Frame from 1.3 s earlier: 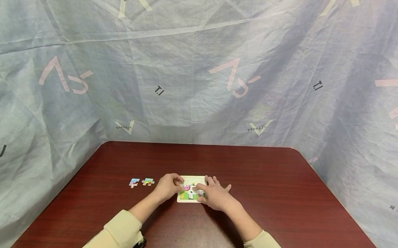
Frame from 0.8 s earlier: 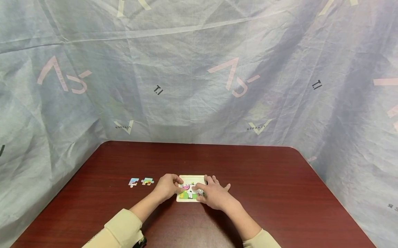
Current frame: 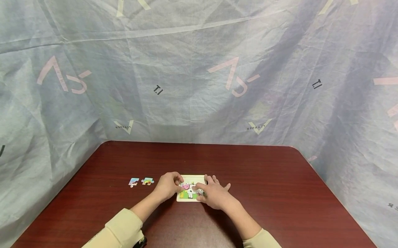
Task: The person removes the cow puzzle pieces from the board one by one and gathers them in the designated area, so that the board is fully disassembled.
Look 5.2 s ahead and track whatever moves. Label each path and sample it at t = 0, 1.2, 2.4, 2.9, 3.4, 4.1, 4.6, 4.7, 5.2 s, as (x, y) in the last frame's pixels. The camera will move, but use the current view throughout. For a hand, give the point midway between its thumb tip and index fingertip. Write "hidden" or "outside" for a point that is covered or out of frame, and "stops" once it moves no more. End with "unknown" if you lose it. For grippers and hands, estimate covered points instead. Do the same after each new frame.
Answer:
pink cow-face puzzle piece: (185, 187) (181, 186) (159, 189) (153, 189) (145, 192) (133, 192) (129, 194) stops
left hand: (185, 186) (180, 182) (158, 185) (151, 186) (143, 189) (132, 189) (128, 190) stops

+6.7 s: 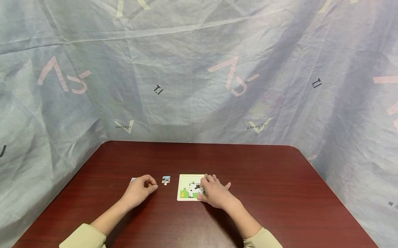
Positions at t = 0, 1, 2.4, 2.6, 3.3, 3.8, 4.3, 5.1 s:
white cow-body puzzle piece: (192, 187) (192, 187) (192, 187) (192, 187) (192, 186) (192, 185) (192, 184) (184, 185)
left hand: (158, 186) (182, 186) (195, 186) (195, 186) (195, 186) (195, 181) (194, 180) (185, 180)

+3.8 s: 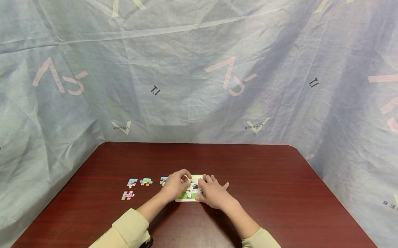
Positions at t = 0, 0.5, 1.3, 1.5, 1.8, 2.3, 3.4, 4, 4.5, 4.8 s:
white cow-body puzzle piece: (190, 185) (190, 185) (182, 186) (178, 187) (172, 188) (162, 191) (147, 195) (143, 196) stops
left hand: (193, 182) (192, 180) (183, 181) (178, 181) (173, 183) (164, 186) (147, 191) stops

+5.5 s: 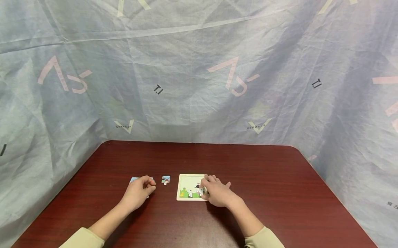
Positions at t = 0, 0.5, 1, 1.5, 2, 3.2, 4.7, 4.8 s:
left hand: (156, 187) (167, 188) (178, 188) (187, 187) (195, 187) (200, 187) (198, 184) (198, 183)

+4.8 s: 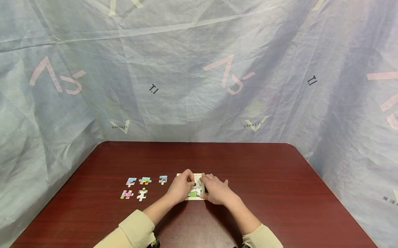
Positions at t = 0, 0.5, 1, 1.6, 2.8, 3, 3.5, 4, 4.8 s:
black-spotted cow-rump puzzle piece: (197, 184) (186, 183) (176, 185) (168, 188) (162, 193) stops
left hand: (195, 182) (185, 180) (176, 181) (166, 185) (161, 190) (162, 190) (168, 189) (177, 192) (182, 194)

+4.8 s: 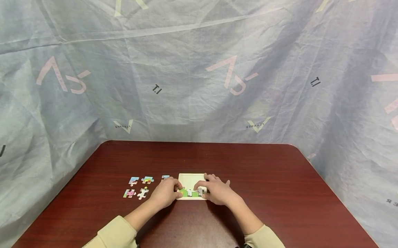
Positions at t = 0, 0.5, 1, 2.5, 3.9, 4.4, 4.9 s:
green and yellow corner puzzle piece: (183, 193) (183, 192) (183, 192) (168, 195) (138, 202) (130, 204) (123, 206)
left hand: (184, 194) (184, 193) (183, 191) (168, 194) (138, 199) (131, 200) (125, 202)

